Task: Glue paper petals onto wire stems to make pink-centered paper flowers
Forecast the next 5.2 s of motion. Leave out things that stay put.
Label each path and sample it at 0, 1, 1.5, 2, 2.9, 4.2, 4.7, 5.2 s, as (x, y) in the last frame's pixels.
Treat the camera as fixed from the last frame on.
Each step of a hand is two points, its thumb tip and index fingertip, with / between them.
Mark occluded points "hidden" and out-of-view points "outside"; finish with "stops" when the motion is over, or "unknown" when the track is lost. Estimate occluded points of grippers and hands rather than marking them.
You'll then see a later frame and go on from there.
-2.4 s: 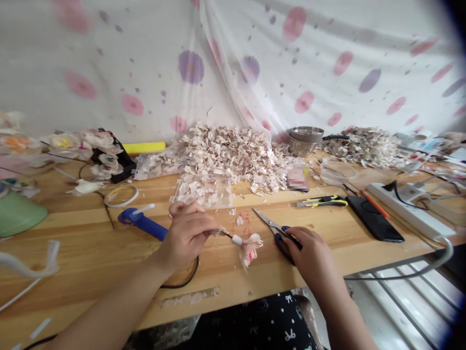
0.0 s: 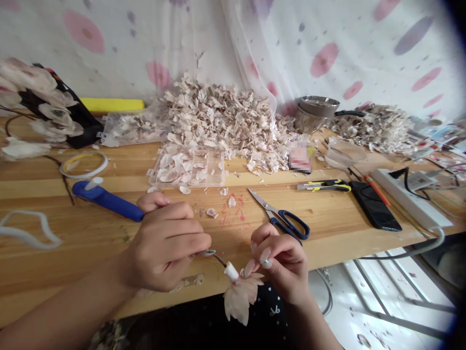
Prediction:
pink-centered paper flower on wire stem: (241, 290) (242, 289) (245, 281) (248, 274) (250, 276) hidden hidden (205, 219)
right hand: (264, 260)/(264, 261) (262, 259)/(263, 260) (275, 233)/(277, 227) (276, 254)/(271, 250) (277, 255)/(268, 253) (277, 231)/(284, 225) (279, 238)/(285, 229) (278, 228)/(271, 235)

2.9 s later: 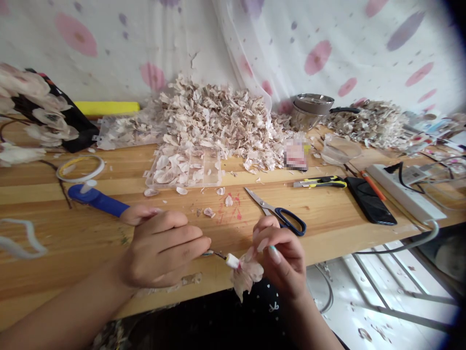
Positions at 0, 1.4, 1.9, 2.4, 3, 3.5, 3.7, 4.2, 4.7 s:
pink-centered paper flower on wire stem: (245, 272) hidden hidden (199, 218) (199, 207) (171, 189) (185, 206) (192, 187) (201, 191)
right hand: (271, 251)/(262, 249) (272, 228)/(279, 222) (273, 235)/(279, 226) (273, 225)/(267, 232) (263, 222)/(259, 229) (249, 231)/(247, 219) (250, 234)/(255, 241) (257, 223)/(259, 240) (257, 224)/(257, 234)

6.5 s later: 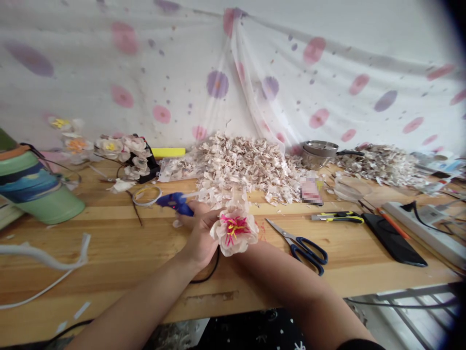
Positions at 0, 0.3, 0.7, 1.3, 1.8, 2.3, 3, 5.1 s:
pink-centered paper flower on wire stem: (234, 229) (228, 236) (236, 216) (228, 186) (228, 185) (229, 186) (227, 185) hidden
blue hot glue gun: (207, 193) (226, 181) (271, 189) (261, 218) (251, 221) (251, 221) (250, 222) hidden
left hand: (243, 228)/(225, 225) (225, 207)/(230, 215) (232, 210)/(230, 216) (198, 192)/(201, 194) (198, 199)/(204, 194) stops

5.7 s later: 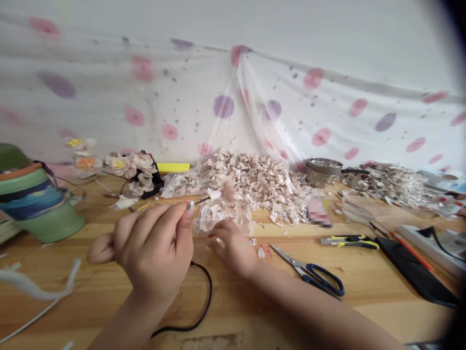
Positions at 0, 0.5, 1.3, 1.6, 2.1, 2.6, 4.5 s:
pink-centered paper flower on wire stem: (227, 191) (229, 196) (227, 199) stops
left hand: (182, 210)/(188, 206) (185, 215)/(192, 210) (187, 218)/(193, 213) (188, 218)/(194, 214) stops
right hand: (218, 237)/(213, 238) (224, 236)/(221, 231) (229, 217)/(229, 221) (227, 214)/(226, 217) (221, 217)/(222, 214) (221, 217)/(223, 213) (227, 214)/(228, 216)

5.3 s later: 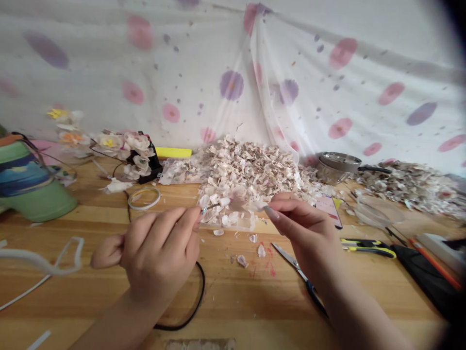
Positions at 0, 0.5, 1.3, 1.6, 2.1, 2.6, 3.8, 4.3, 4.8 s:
pink-centered paper flower on wire stem: (239, 200) (242, 204) (244, 206) (242, 207) (242, 208) (247, 214) (247, 223) (248, 227) (248, 229)
pale paper petal: (256, 205) (248, 209) (248, 212) (246, 214) (246, 215) (251, 220) (251, 226) hidden hidden
left hand: (188, 217)/(199, 212) (194, 223)/(207, 216) (196, 221)/(207, 216) (196, 220)/(206, 217) (197, 222)/(208, 218) (200, 224)/(215, 219) (202, 224)/(218, 224) stops
right hand: (270, 212)/(268, 211) (258, 215)/(255, 214) (269, 214)/(270, 204) (270, 235)/(270, 230) (255, 222)/(256, 223) (259, 222)/(264, 232) (260, 227)/(265, 235) (266, 222)/(268, 227) (278, 240)/(280, 237)

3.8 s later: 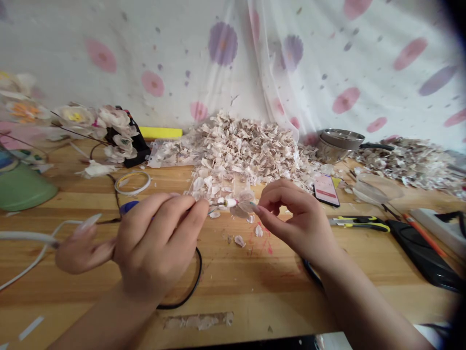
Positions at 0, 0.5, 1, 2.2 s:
pink-centered paper flower on wire stem: (242, 203) (244, 207) (244, 210) (245, 300)
left hand: (192, 206)/(209, 205) (191, 207)/(211, 208) (192, 208)/(209, 209) (199, 233)/(207, 244)
right hand: (257, 207)/(263, 216) (264, 202)/(266, 207) (278, 220)/(280, 217) (292, 175)/(291, 182)

